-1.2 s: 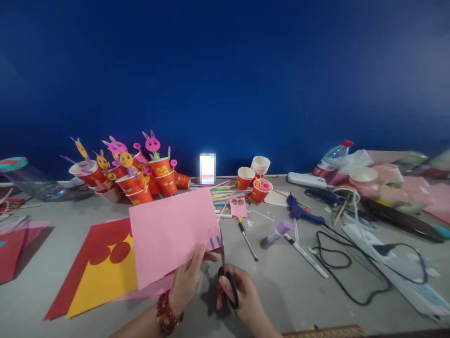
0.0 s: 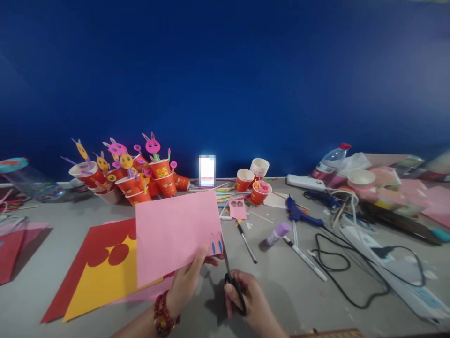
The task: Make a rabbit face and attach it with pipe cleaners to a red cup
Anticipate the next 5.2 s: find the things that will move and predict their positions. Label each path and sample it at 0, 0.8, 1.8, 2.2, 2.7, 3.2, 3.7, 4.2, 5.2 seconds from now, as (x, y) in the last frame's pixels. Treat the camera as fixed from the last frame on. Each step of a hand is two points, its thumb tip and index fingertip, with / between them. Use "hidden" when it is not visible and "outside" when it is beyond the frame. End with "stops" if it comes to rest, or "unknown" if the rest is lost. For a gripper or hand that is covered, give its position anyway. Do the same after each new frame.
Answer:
left hand: (204, 246)/(218, 262) (204, 247)/(218, 261) (207, 249)/(221, 263) (203, 248)/(216, 260) (204, 248)/(215, 261) (205, 249)/(217, 262) (204, 248)/(216, 260) (204, 249)/(213, 258) (203, 257)/(214, 259)
right hand: (222, 284)/(231, 295) (226, 283)/(235, 296) (227, 283)/(240, 294) (228, 294)/(231, 302) (222, 291)/(229, 301) (222, 291)/(231, 299) (221, 291)/(230, 301) (220, 291)/(232, 299) (222, 291)/(223, 302)

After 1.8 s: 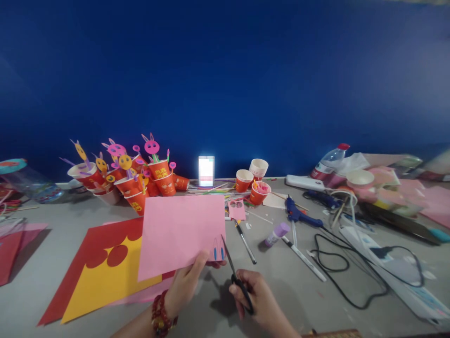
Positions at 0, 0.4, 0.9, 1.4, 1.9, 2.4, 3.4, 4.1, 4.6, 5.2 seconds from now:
pink paper sheet: (184, 234) (179, 234) (180, 232) (182, 232) (181, 233) (181, 233) (180, 237) (178, 240) stops
black-handled scissors: (234, 275) (230, 281) (226, 282) (226, 280) (225, 279) (226, 280) (223, 278) (223, 278) stops
left hand: (206, 250)/(220, 264) (202, 248)/(215, 261) (203, 249)/(214, 262) (203, 250)/(216, 263) (203, 249)/(215, 261) (203, 250)/(212, 259) (202, 258)/(213, 260) (204, 254)/(212, 258) (207, 261)/(212, 265) (203, 258)/(212, 261)
right hand: (226, 284)/(239, 295) (226, 295)/(230, 303) (221, 292)/(228, 303) (221, 292)/(230, 300) (220, 292)/(229, 302) (219, 292)/(231, 300) (221, 292)/(222, 303) (222, 292)/(221, 301) stops

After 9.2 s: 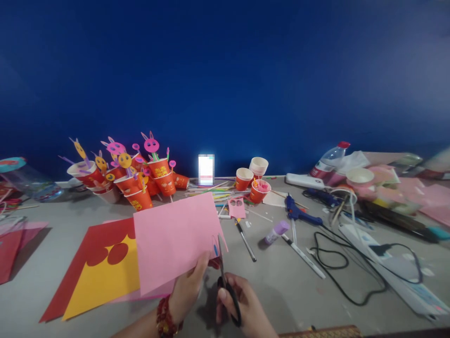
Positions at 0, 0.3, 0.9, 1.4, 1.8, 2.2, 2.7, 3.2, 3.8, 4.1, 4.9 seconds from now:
pink paper sheet: hidden hidden (173, 242) (174, 243) (175, 242) (177, 242) (179, 241) (181, 240) stops
right hand: (217, 288)/(222, 298) (214, 286)/(218, 291) (213, 284)/(219, 291) (214, 284)/(219, 294) (214, 284)/(220, 295) (217, 285)/(223, 298) (219, 287)/(226, 300) (221, 288)/(228, 300) (222, 290)/(232, 300) (223, 290)/(235, 301) (223, 289)/(236, 296)

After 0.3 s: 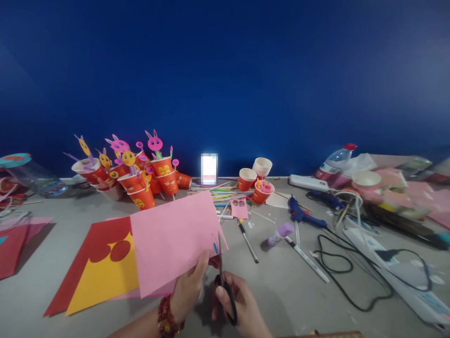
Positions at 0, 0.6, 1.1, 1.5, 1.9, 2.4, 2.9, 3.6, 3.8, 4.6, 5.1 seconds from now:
pink paper sheet: hidden (175, 241) (176, 242) (177, 241) (180, 242) (182, 240) (183, 239) (185, 237) stops
black-handled scissors: (221, 276) (221, 273) (222, 275) (223, 275) (225, 277) (227, 277) (228, 278) (231, 279) (232, 278) (233, 278) (234, 276)
right hand: (217, 287)/(220, 292) (215, 285)/(220, 292) (216, 285)/(220, 295) (217, 285)/(222, 296) (219, 286)/(225, 299) (221, 288)/(228, 301) (223, 289)/(230, 300) (224, 291)/(234, 301) (225, 291)/(237, 302) (226, 290)/(238, 297) (227, 288)/(240, 296)

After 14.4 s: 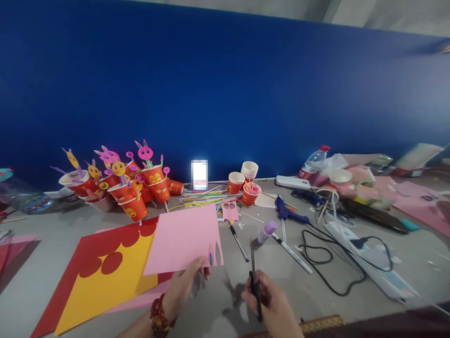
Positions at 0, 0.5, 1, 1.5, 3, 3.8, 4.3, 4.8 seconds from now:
pink paper sheet: (185, 238) (190, 242) (195, 244) (195, 242) (189, 250) (188, 251) (186, 250) hidden
black-handled scissors: (254, 277) (242, 262) (235, 249) (233, 248) (233, 254) (232, 254) (232, 254) (249, 257)
pink and blue paper rabbit ear: (211, 256) (213, 262) (212, 270) (209, 270) (214, 275) (216, 275) (217, 276) (232, 283)
left hand: (203, 253)/(207, 273) (205, 261)/(209, 280) (207, 267)/(209, 267) (210, 260)/(210, 275) (210, 270)/(215, 253) (208, 271)/(210, 257) (206, 266)/(208, 258) unknown
right hand: (240, 288)/(249, 290) (222, 277)/(228, 266) (215, 256)/(223, 250) (211, 258)/(221, 250) (211, 263)/(220, 258) (211, 264)/(220, 258) (210, 263)/(220, 259) (231, 267)/(235, 262)

